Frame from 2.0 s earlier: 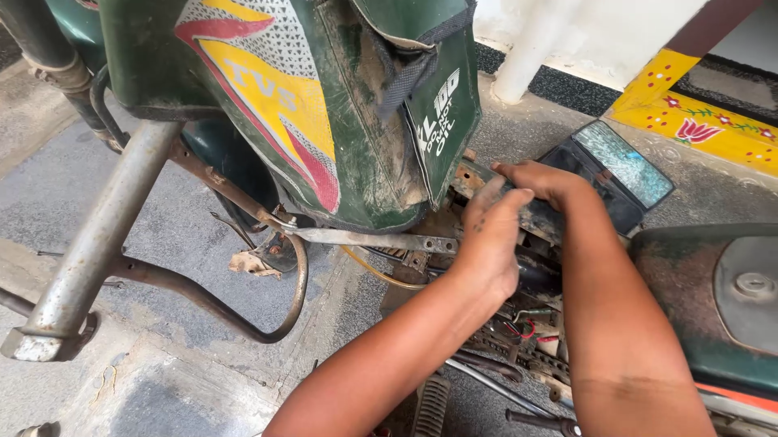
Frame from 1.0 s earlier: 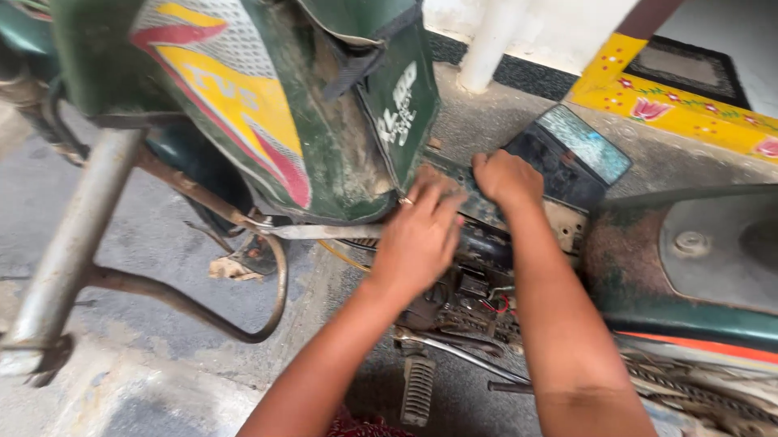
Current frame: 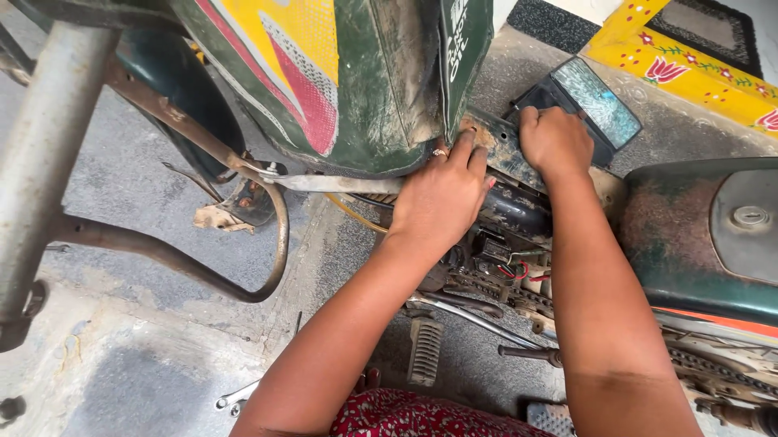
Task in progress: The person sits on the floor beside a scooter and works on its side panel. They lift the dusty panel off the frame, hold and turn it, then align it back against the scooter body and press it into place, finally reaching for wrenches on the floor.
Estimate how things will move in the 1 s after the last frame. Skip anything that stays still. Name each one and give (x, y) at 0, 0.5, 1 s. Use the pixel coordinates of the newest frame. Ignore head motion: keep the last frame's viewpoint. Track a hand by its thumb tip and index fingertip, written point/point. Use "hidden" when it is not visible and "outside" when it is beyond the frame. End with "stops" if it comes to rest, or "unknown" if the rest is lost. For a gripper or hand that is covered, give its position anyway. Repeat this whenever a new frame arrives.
left hand: (489, 183)/(474, 148) (486, 173)/(479, 159) (477, 159)/(474, 125)
right hand: (533, 107)/(539, 127) (525, 109)/(527, 121) (537, 92)/(537, 105)

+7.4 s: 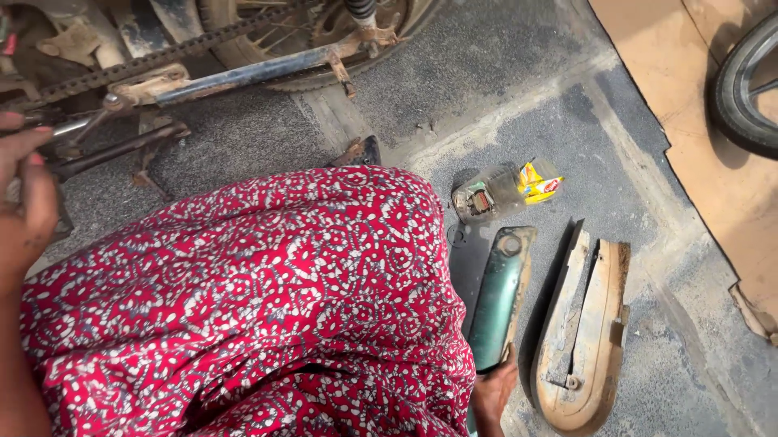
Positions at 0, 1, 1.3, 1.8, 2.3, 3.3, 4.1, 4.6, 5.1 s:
long dusty green metal side panel: (496, 313) (460, 79) (128, 62) (96, 104) (67, 110) (44, 111) (71, 126) (55, 122) (87, 124)
right hand: (462, 360)/(514, 344) (432, 73)/(488, 20) (256, 149)/(217, 56) (158, 148)/(56, 99) (111, 107)/(53, 98) (112, 118)/(59, 122) (123, 139)/(79, 120) (132, 137)/(84, 118) (261, 56)/(275, 46)

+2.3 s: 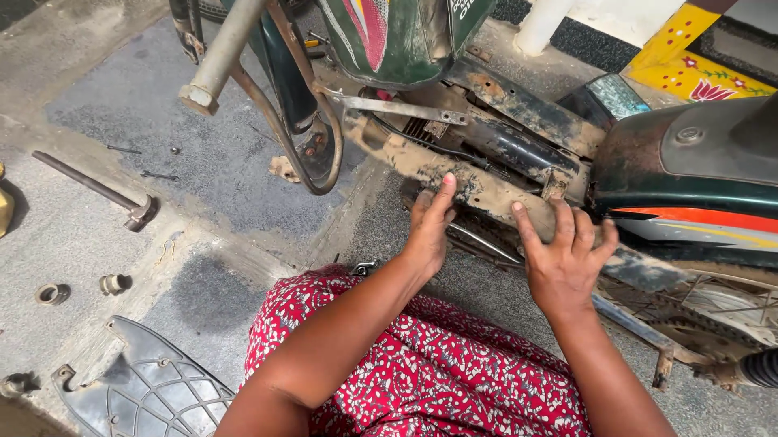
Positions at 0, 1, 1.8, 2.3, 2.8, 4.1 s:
long dusty green metal side panel: (504, 204) (510, 210) (486, 203) (480, 193) (475, 192) (483, 195)
left hand: (452, 184)/(432, 191) (413, 174)/(447, 148) (422, 156)/(403, 182) (430, 151)/(390, 159) (410, 152)/(393, 170) (410, 153)/(393, 182)
right hand: (534, 231)/(520, 206) (534, 244)/(520, 232) (507, 241)/(504, 216) (508, 241)/(505, 213) (620, 257)/(635, 259) (618, 260)/(623, 252)

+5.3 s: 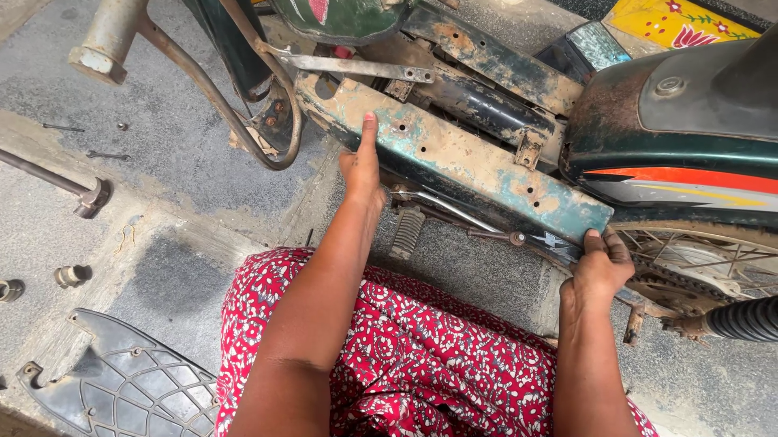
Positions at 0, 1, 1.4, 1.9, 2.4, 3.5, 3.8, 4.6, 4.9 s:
long dusty green metal side panel: (452, 164) (437, 155) (437, 151) (435, 154) (436, 152) (439, 150) (440, 152) (446, 155) (448, 152)
left hand: (372, 115)/(362, 141) (353, 108)/(348, 122) (350, 107)/(344, 117) (344, 115)/(342, 127) (337, 122)/(349, 126) (342, 119)/(344, 130) (342, 121)/(348, 128) (350, 123)/(352, 130) (354, 122)/(355, 126)
right hand: (593, 231)/(600, 223) (580, 230)/(585, 221) (576, 228)/(582, 218) (575, 228)/(582, 215) (582, 222)/(592, 209) (595, 216)/(599, 206) (594, 216)/(599, 205) (598, 221)/(603, 212) (602, 215)/(606, 205)

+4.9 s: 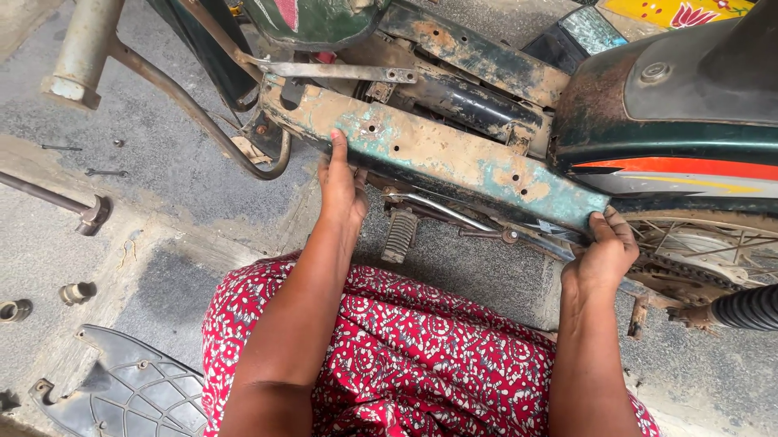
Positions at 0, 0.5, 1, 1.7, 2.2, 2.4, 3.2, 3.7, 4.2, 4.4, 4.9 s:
long dusty green metal side panel: (434, 158) (438, 156) (444, 159) (454, 155) (453, 155) (448, 154) (442, 151) (436, 150) (440, 154) (439, 151) (436, 148)
left hand: (334, 132)/(339, 135) (344, 130)/(334, 148) (361, 128)/(341, 153) (370, 126)/(360, 137) (371, 119)/(346, 148) (369, 116)/(357, 136) (360, 113)/(338, 144) (351, 109)/(342, 132) (354, 114)/(340, 135) (351, 111)/(334, 141) (346, 107)/(344, 125)
right hand: (596, 215)/(601, 204) (601, 218)/(607, 211) (611, 219)/(616, 209) (621, 223)/(663, 236) (621, 225)/(620, 225) (618, 229)/(615, 235) (614, 227)/(608, 234) (614, 225)/(606, 228) (622, 227)/(618, 230) (617, 225)/(615, 229) (608, 229)/(613, 228)

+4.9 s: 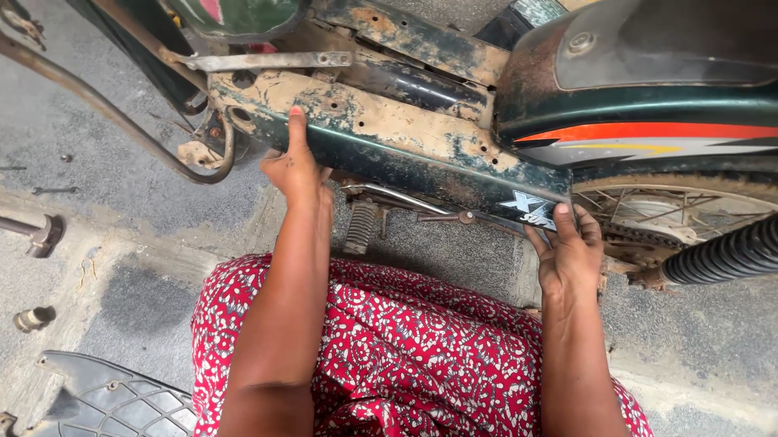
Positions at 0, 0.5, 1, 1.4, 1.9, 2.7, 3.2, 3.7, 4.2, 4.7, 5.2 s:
long dusty green metal side panel: (391, 142) (397, 146) (397, 142) (395, 139) (399, 145) (400, 144) (396, 145) (411, 153) (419, 153) (408, 150) (403, 149)
left hand: (295, 108)/(299, 126) (307, 118)/(306, 133) (311, 116)/(308, 132) (306, 114)/(297, 137) (312, 119)/(297, 142) (306, 119)/(289, 144) (299, 118)/(286, 142) (312, 125)/(316, 136) (320, 130)/(317, 149) (313, 123)/(318, 138) (307, 121)/(296, 148)
right hand: (563, 207)/(570, 206) (574, 205)/(571, 212) (580, 209)/(582, 208) (601, 230)/(611, 217) (556, 203)/(574, 194) (548, 204)/(579, 184) (542, 205)/(573, 183) (558, 197)/(579, 184) (568, 198)/(587, 186) (557, 196)/(580, 179) (550, 197)/(577, 179)

